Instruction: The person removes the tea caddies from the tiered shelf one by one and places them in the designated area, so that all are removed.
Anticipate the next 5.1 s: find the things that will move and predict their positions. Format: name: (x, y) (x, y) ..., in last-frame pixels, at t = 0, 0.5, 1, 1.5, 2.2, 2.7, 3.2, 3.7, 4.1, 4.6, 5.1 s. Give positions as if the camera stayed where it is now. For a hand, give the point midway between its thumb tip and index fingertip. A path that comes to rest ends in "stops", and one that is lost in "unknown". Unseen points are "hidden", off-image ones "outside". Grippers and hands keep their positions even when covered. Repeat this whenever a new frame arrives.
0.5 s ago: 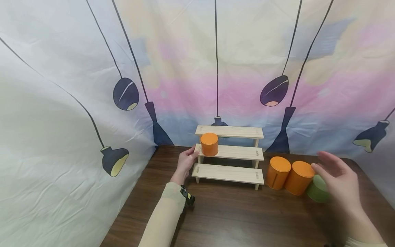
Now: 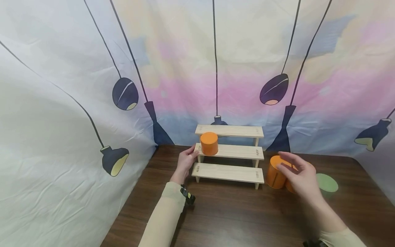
right hand: (273, 159) (236, 165) (221, 151) (210, 143) (207, 141) stops

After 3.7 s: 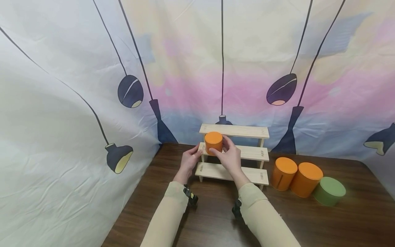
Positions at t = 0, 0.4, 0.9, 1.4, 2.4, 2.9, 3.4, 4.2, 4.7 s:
orange cylindrical tea caddy: (214, 143) (214, 143) (214, 143) (218, 144) (227, 147) (246, 152) (264, 157) (303, 163) (327, 167)

